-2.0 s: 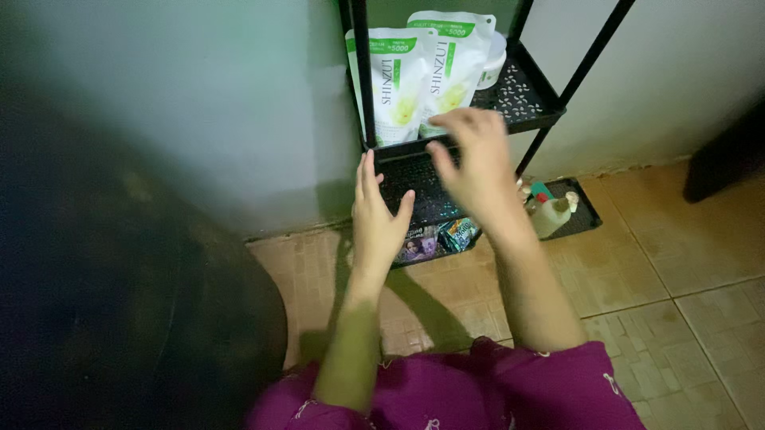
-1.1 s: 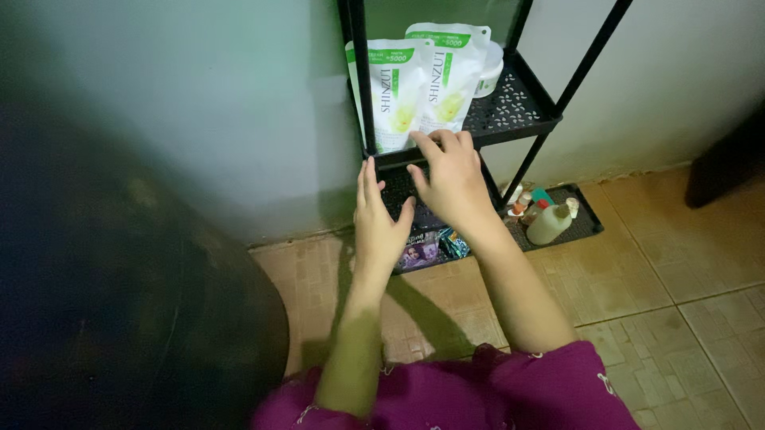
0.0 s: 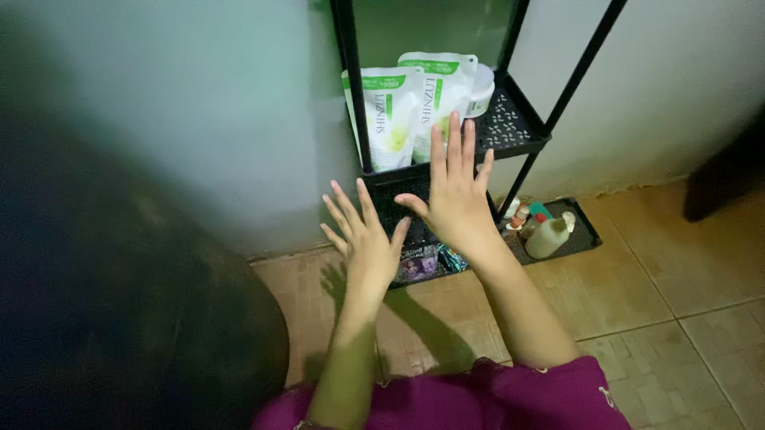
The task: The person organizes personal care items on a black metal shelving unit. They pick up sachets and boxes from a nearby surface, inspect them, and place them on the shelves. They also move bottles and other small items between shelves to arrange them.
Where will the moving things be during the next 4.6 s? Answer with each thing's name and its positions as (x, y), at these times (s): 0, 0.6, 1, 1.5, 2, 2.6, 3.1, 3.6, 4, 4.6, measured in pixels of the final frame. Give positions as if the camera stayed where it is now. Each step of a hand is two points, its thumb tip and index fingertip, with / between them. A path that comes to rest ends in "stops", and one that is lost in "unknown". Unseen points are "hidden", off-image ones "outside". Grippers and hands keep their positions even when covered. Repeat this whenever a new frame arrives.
left hand: (407, 221)/(357, 182) (390, 195)/(337, 160) (382, 160)/(317, 99) outside outside (93, 69)/outside outside outside outside outside
right hand: (396, 200)/(441, 128) (405, 167)/(464, 98) (430, 158)/(487, 84) (403, 52)/outside (364, 3)/outside (318, 122)/outside outside/(6, 12) outside outside unknown

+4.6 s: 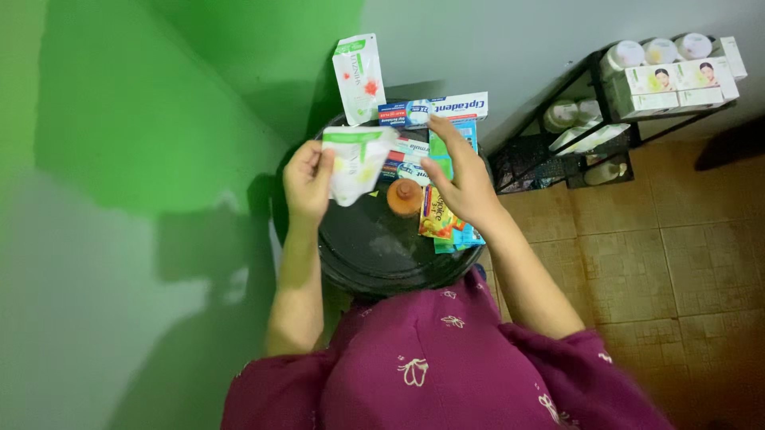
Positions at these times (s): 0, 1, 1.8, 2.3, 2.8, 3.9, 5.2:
white and green Shinzui refill pouch: (355, 162) (399, 193) (402, 187) (543, 91) (406, 184) (421, 191) (656, 187)
left hand: (332, 154)/(335, 158) (376, 180)/(367, 185) (375, 184)/(379, 179) (328, 161)/(306, 130) (392, 184)/(395, 174) (404, 190)/(407, 183) (594, 176)/(593, 175)
right hand: (425, 163)/(432, 124) (417, 182)/(413, 184) (412, 187)/(412, 184) (580, 112)/(570, 106) (419, 179)/(422, 177) (433, 193)/(434, 184) (623, 184)/(613, 183)

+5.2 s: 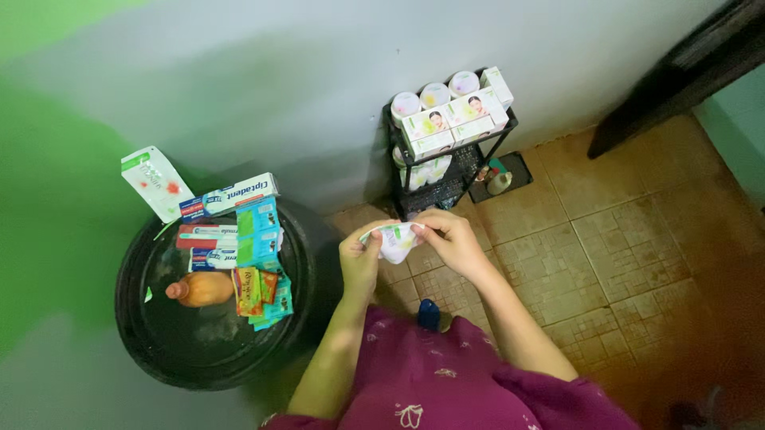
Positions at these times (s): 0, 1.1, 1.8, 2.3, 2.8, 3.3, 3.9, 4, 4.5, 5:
white and green Shinzui refill pouch: (397, 240) (408, 218) (490, 196) (479, 216) (453, 199) (453, 195) (449, 205) (447, 206) (443, 220) (441, 219)
left hand: (379, 229)/(391, 224) (394, 204)/(409, 202) (479, 192)/(483, 188) (466, 208)/(472, 209) (445, 199)/(451, 193) (446, 197)/(452, 190) (439, 202)/(443, 192) (436, 206)/(440, 195) (433, 213)/(438, 201) (431, 211)/(436, 201)
right hand: (415, 228)/(410, 227) (431, 208)/(429, 207) (509, 179)/(504, 175) (496, 197)/(493, 198) (468, 198)/(467, 195) (461, 197)/(459, 196) (463, 204)/(460, 199) (462, 203)/(461, 199) (451, 207)/(454, 203) (444, 209)/(448, 204)

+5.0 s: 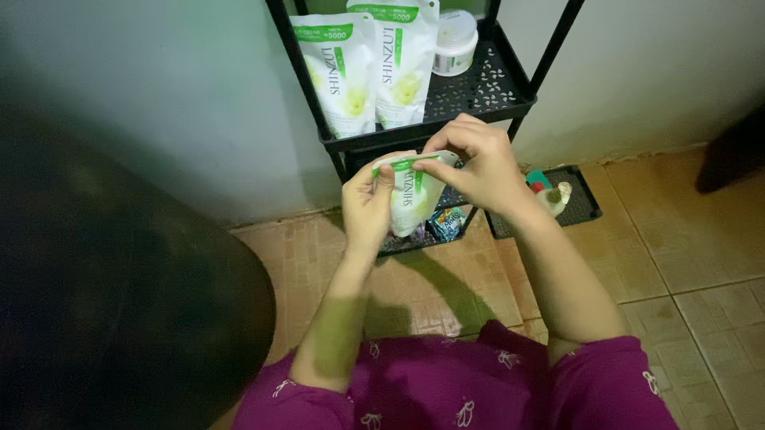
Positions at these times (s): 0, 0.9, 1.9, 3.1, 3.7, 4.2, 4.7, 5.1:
white and green Shinzui refill pouch: (412, 192) (527, 64) (475, 66) (475, 64) (473, 62) (478, 64) (471, 64) (466, 64)
left hand: (389, 166)/(408, 156) (325, 158)/(301, 125) (340, 160)/(314, 124) stops
right hand: (420, 165)/(430, 154) (573, 57)/(549, 92) (501, 55)/(492, 66) (523, 14)/(504, 18) (522, 18)/(494, 21) (491, 63)/(474, 59) (493, 62)/(466, 60) (486, 65)/(459, 62)

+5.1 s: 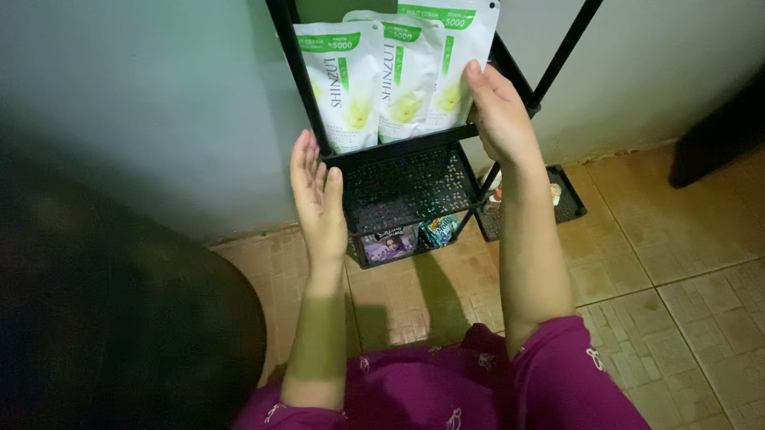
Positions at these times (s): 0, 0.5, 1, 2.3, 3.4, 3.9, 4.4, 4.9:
white and green Shinzui refill pouch: (405, 76) (405, 76) (405, 76) (405, 76) (399, 77) (388, 80) (396, 74) (396, 74)
right hand: (476, 65)/(448, 62) (457, 74)/(466, 45) (386, 143)/(388, 115) (370, 158)/(364, 126) (424, 98)/(421, 105) (413, 99)/(405, 106) (473, 74)/(497, 69) (467, 79)/(467, 67)

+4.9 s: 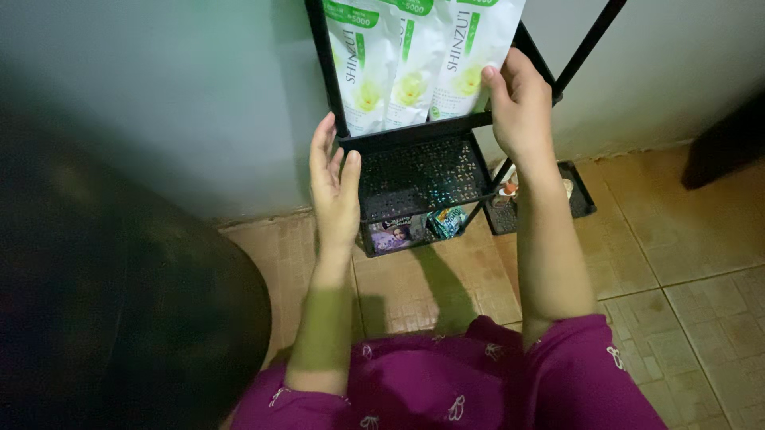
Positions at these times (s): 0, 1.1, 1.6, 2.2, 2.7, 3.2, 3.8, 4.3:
left hand: (354, 154)/(328, 119) (353, 155)/(328, 121) (362, 155)/(316, 115) (412, 172)/(346, 118) (425, 193)/(364, 143) (408, 158)/(330, 70) (300, 93)/outside (251, 92)/outside
right hand: (488, 66)/(489, 53) (463, 91)/(470, 71) (541, 71)/(556, 38) (463, 108)/(537, 23) (449, 120)/(507, 49) (471, 217)/(490, 130) (466, 62)/outside (392, 43)/outside

